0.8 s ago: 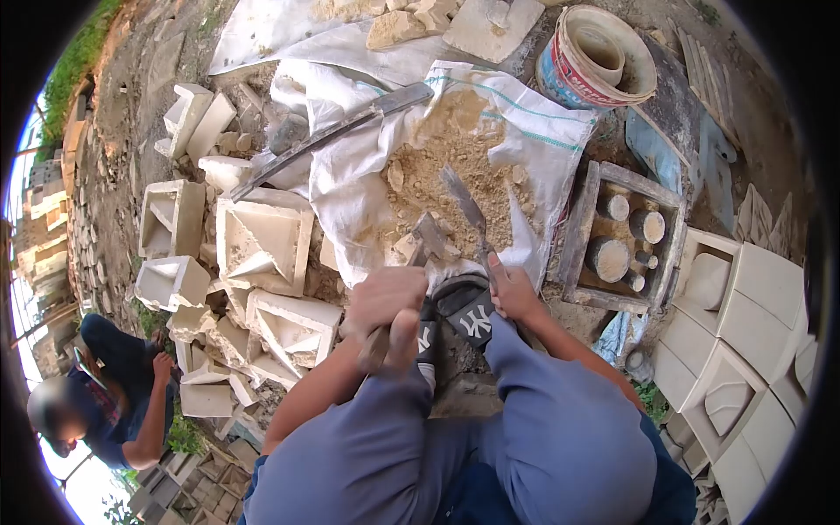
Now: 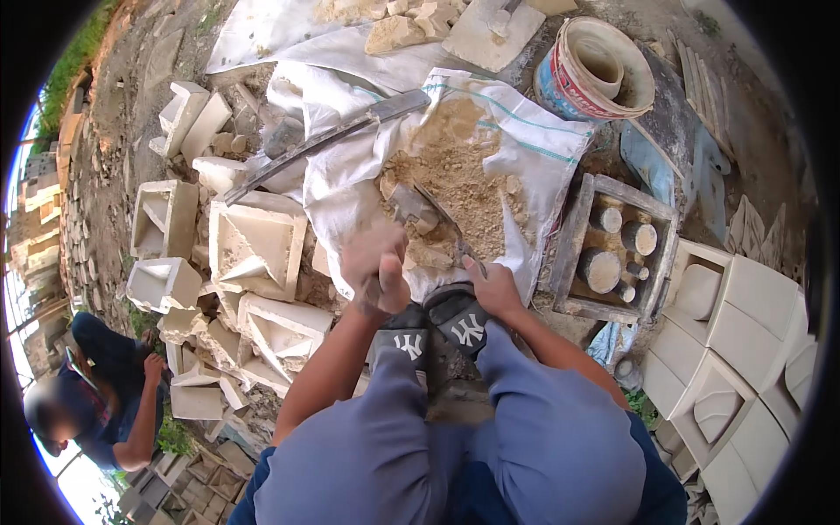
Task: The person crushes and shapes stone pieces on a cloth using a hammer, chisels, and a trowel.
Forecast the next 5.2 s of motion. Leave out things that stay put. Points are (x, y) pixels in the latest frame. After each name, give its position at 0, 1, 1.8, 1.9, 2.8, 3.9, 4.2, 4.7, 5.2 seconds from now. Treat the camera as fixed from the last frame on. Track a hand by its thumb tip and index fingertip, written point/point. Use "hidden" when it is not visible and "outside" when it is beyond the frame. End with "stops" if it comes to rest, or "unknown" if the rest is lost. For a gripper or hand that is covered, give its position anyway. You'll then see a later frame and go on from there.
hammer with wooden handle: (396, 236) (401, 214) (411, 187) (412, 184) (410, 212) (424, 226) (418, 217) (397, 203) (390, 211)
metal trowel: (453, 231) (466, 220) (469, 216) (471, 208) (467, 232) (483, 232) (480, 240) (461, 212) (444, 209)
left hand: (401, 250)/(396, 267) (420, 213)/(413, 234) (422, 174)/(419, 198) (419, 171)/(416, 198) (422, 201)/(415, 225) (438, 226)/(420, 248) (427, 206)/(417, 234) (403, 185)/(400, 218) (384, 203)/(390, 233)
right hand: (468, 261)/(479, 280) (469, 247)/(476, 269) (474, 248)/(479, 267) (471, 249)/(477, 268) (477, 267)/(486, 288) (486, 272)/(486, 292) (482, 264)/(485, 283) (472, 242)/(478, 269) (461, 241)/(467, 264)

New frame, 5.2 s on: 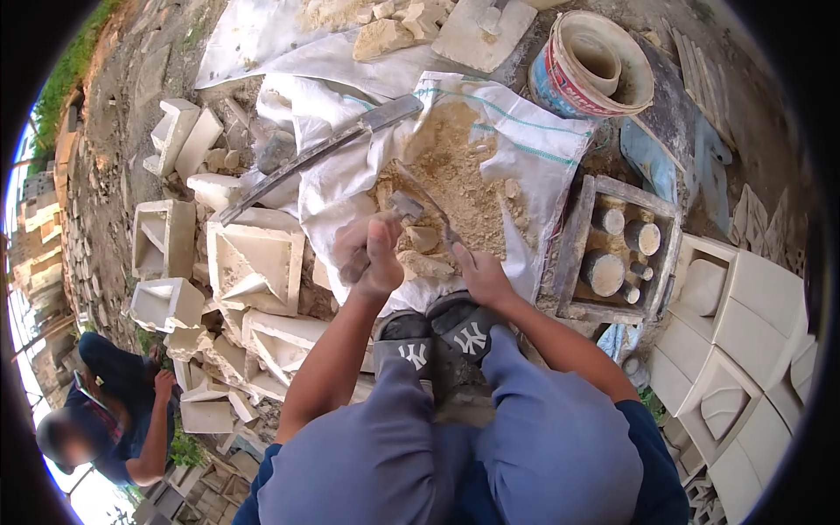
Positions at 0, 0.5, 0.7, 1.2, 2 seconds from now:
hammer with wooden handle: (385, 231) (381, 227) (369, 213) (363, 214) (347, 147)
metal trowel: (442, 218) (437, 211) (449, 227) (452, 207) (414, 243)
left hand: (377, 225)/(386, 252) (369, 215)/(381, 244) (360, 195)/(370, 231) (354, 192)/(361, 228) (345, 214)/(323, 181)
right hand: (461, 251)/(468, 272) (451, 239)/(464, 260) (455, 240)/(464, 256) (481, 235)/(492, 259) (331, 136)/(361, 172)

